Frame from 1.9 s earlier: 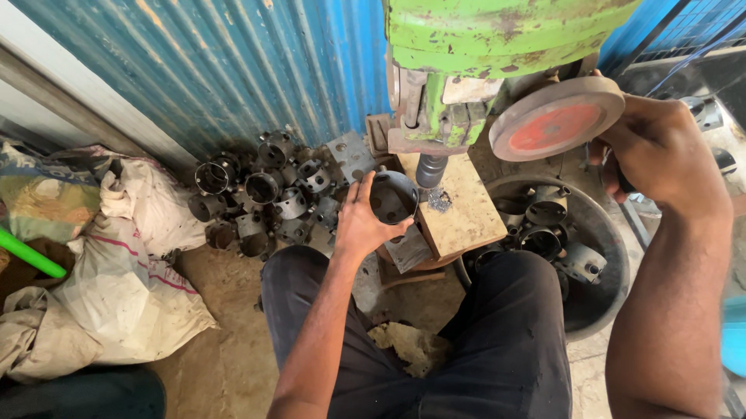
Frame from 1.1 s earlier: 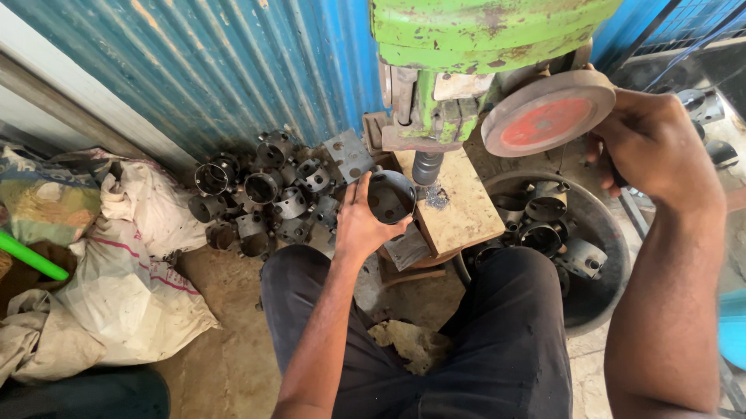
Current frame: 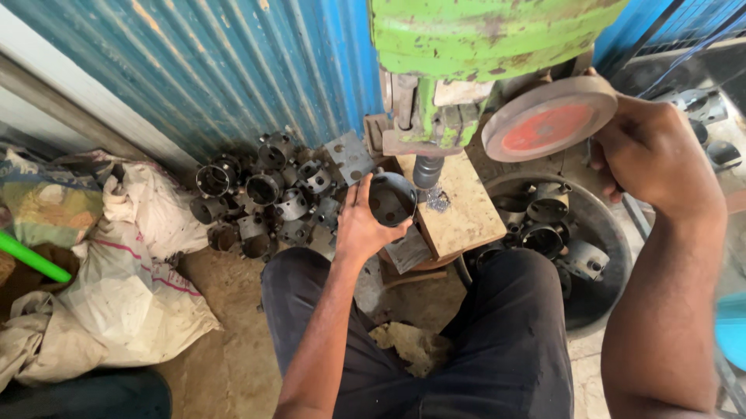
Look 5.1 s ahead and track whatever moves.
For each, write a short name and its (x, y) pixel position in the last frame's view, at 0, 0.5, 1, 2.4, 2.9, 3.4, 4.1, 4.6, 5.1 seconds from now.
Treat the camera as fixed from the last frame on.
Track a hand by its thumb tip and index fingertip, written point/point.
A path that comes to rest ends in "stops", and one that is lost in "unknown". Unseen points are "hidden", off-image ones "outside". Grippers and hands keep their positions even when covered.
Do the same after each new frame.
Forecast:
right hand: (607, 128)/(585, 134) (610, 122)/(585, 121) (575, 125)/(558, 137) (564, 126)/(556, 130) (563, 126)/(555, 131) (564, 125)/(554, 129) (564, 124)/(553, 126) (564, 125)/(554, 131) (565, 122)/(561, 114)

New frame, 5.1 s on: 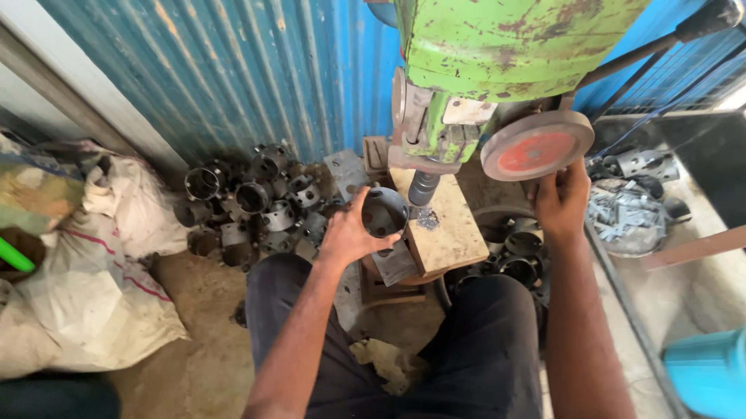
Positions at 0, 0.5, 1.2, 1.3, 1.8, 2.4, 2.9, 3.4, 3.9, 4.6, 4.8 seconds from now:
red-faced drill press feed wheel with lever handles: (537, 147) (535, 150) (533, 152) (531, 152) (532, 154) (536, 154) (536, 153) (541, 154) (542, 154) (527, 157) (524, 157)
left hand: (396, 238)/(365, 183) (395, 240)/(362, 185) (387, 253)/(374, 182) (389, 246)/(361, 184) (394, 236)/(358, 184) stops
right hand: (546, 158)/(543, 151) (616, 144)/(611, 135) (600, 125)/(603, 134) (597, 138)/(600, 125) (575, 162)/(557, 137) (580, 162)/(562, 154) (579, 162)/(562, 160) (555, 166)/(544, 167) (554, 167)/(543, 168) (548, 164)/(535, 188) (548, 163)/(534, 184)

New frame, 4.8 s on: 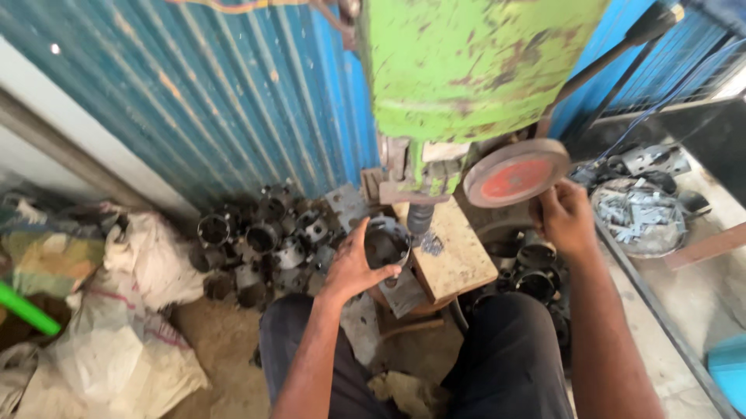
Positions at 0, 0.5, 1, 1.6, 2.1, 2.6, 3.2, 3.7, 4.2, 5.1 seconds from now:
right hand: (541, 179)/(531, 201) (540, 178)/(527, 195) (537, 177)/(526, 194) (538, 176)/(531, 203) (538, 175)/(525, 197) (582, 171)/(577, 150) (606, 124)/(590, 131) (589, 155)/(575, 145) (576, 176)/(568, 160) (552, 198)/(555, 178)

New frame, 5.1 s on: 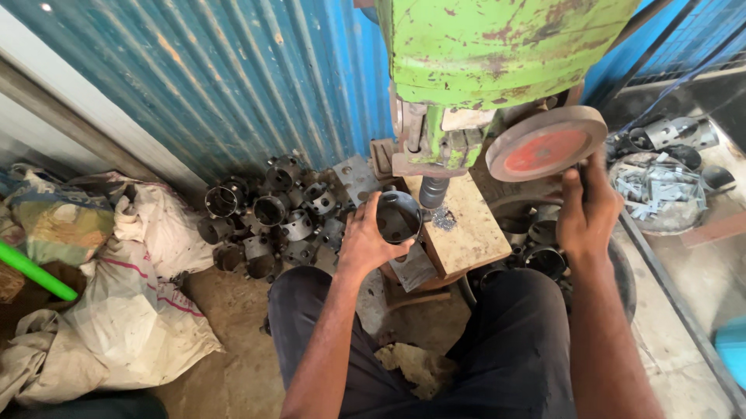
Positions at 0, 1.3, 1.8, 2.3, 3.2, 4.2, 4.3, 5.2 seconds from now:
left hand: (408, 245)/(376, 190) (411, 243)/(376, 190) (411, 243)/(376, 189) (410, 244)/(377, 190) (410, 243)/(376, 188) (415, 233)/(358, 193) (409, 238)/(363, 206) (413, 243)/(379, 190)
right hand: (576, 171)/(580, 149) (555, 160)/(546, 182) (560, 164)/(557, 190) (559, 156)/(549, 187) (556, 150)/(547, 184) (691, 102)/(675, 94) (708, 61)/(671, 81) (626, 144)/(616, 129)

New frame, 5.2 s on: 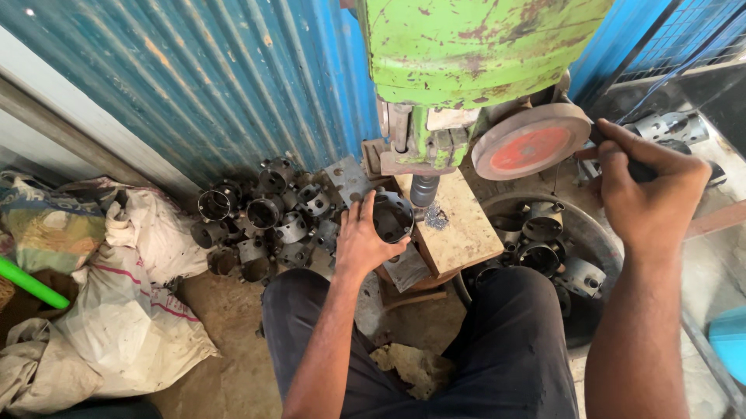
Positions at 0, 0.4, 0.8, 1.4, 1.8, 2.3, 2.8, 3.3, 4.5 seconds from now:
red-faced drill press feed wheel with lever handles: (532, 142) (539, 137) (541, 139) (550, 138) (551, 140) (550, 137) (551, 137) (550, 137) (545, 140)
right hand: (611, 141)/(601, 126) (590, 160)/(580, 137) (569, 154)/(553, 160) (561, 140)/(546, 143) (561, 142)/(546, 148) (559, 138)/(544, 144) (558, 138)/(543, 143) (557, 138)/(541, 145) (547, 138)/(538, 138)

